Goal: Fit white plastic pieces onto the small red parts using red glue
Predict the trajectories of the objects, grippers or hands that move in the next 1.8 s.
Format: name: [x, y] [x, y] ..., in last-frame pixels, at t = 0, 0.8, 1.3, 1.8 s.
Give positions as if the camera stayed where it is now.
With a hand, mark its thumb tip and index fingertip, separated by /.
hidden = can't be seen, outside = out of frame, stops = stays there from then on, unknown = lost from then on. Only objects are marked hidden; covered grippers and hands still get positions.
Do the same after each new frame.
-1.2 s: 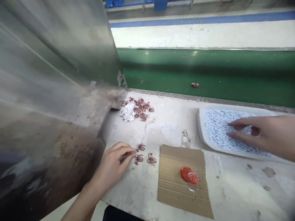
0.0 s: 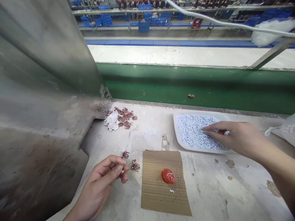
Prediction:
small red part: [124, 171] [130, 187] [136, 200] hidden
white plastic piece: [205, 131] [189, 164] [164, 219] hidden
left hand: [125, 164]/[124, 168] [179, 214]/[180, 200] [164, 218]/[167, 210] outside

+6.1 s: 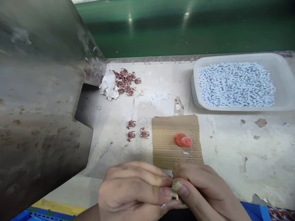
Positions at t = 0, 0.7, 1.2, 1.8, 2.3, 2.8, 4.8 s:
small red part: [173, 195] [183, 204] [175, 198] [170, 198] [191, 214] [171, 126] [245, 27]
white plastic piece: [163, 205] [170, 216] [166, 196] [163, 198] [165, 156] [166, 125] hidden
white plastic piece: hidden hidden [187, 200] hidden hidden [183, 127] hidden
left hand: [182, 202]/[169, 205] [200, 220]/[169, 212] outside/[184, 204] [184, 218]/[171, 211] outside [150, 170]/[142, 161] outside/[194, 197]

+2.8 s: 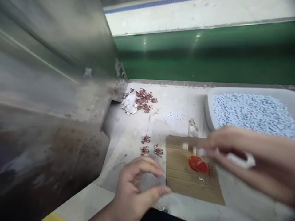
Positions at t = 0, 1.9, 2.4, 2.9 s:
small red part: [191, 149] [256, 77] stops
small red part: [145, 150] hidden hidden [160, 174]
white plastic piece: hidden outside [218, 202] [214, 188]
left hand: [170, 189]/[161, 179] outside outside [167, 176]/[174, 168]

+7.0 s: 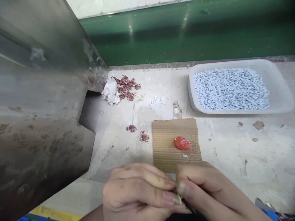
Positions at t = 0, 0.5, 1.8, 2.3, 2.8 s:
small red part: [178, 199] [159, 161] [227, 24] stops
small red part: [132, 128] [132, 128] [125, 135] hidden hidden
white plastic piece: hidden hidden [240, 87] [214, 128] [182, 179]
left hand: [188, 212]/[179, 217] [167, 185]/[153, 155] [122, 133]/[125, 132] [226, 202]/[215, 181] [175, 184]/[177, 167]
right hand: [181, 182]/[187, 205] [179, 158]/[173, 157] [243, 91]/[237, 97] [202, 176]/[203, 172] [192, 164]/[188, 170]

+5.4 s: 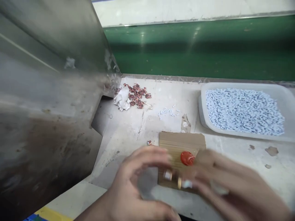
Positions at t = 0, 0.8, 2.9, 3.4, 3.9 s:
small red part: [176, 179] [198, 66] stops
small red part: [150, 144] [154, 143] hidden hidden [155, 191]
left hand: [178, 209]/[166, 165] [149, 147]/[157, 147] [172, 185]/[182, 179] [184, 201]/[190, 199] [182, 193]/[181, 187]
right hand: [190, 174]/[180, 171] [232, 112]/[238, 107] unknown

